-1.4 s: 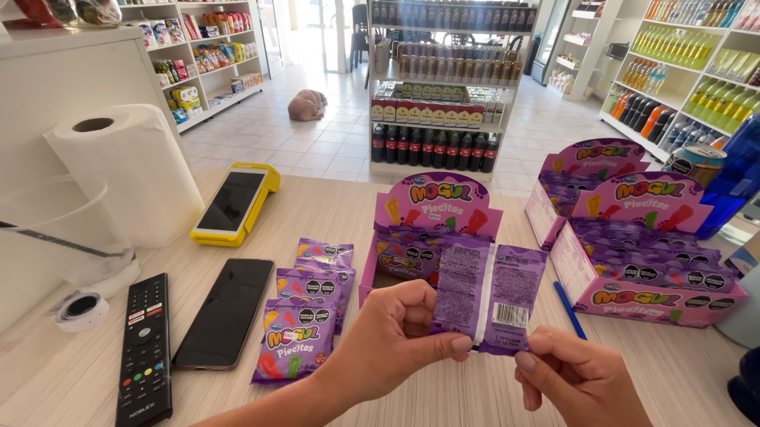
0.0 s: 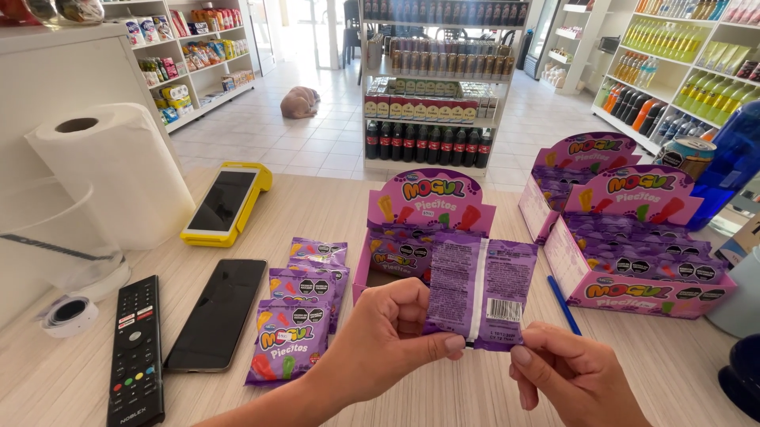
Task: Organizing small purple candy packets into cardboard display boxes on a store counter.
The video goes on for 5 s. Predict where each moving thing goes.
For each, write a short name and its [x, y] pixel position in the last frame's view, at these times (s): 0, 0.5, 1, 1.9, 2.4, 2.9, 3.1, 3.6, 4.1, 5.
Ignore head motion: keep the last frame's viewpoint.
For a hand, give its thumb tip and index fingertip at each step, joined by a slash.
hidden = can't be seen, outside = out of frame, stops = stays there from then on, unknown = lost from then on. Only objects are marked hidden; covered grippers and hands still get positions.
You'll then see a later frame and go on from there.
purple Mogul candy packet: [480, 292] [480, 292] [481, 292] [480, 292] [479, 294] [480, 294] [480, 294] [479, 293] [489, 294] [504, 414]
left hand: [464, 346]/[449, 324] [464, 346]/[447, 326] [464, 346]/[449, 326] [465, 347]/[450, 325] [463, 347]/[448, 326] [465, 348]/[451, 326] [465, 349]/[449, 327] [464, 349]/[450, 327] [447, 322]/[448, 318] [470, 373]/[472, 375]
right hand: [518, 355]/[510, 360] [518, 354]/[510, 365] [518, 355]/[511, 365] [516, 354]/[508, 366] [516, 356]/[511, 365] [516, 356]/[513, 371] [517, 354]/[513, 371] [517, 355]/[509, 366] [510, 367]/[503, 365] [507, 412]/[480, 394]

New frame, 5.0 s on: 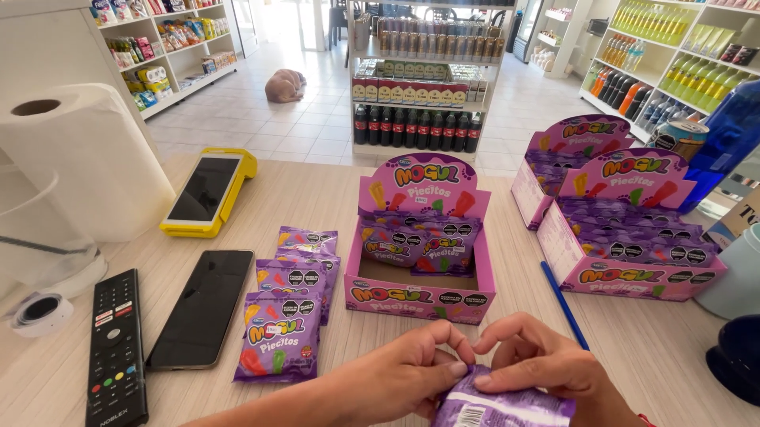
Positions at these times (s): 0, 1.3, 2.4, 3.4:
purple Mogul candy packet: [502, 406] [478, 314] stops
left hand: [467, 363]/[469, 365] [465, 340]/[459, 307] stops
right hand: [507, 405]/[478, 386] [489, 365]/[468, 338] stops

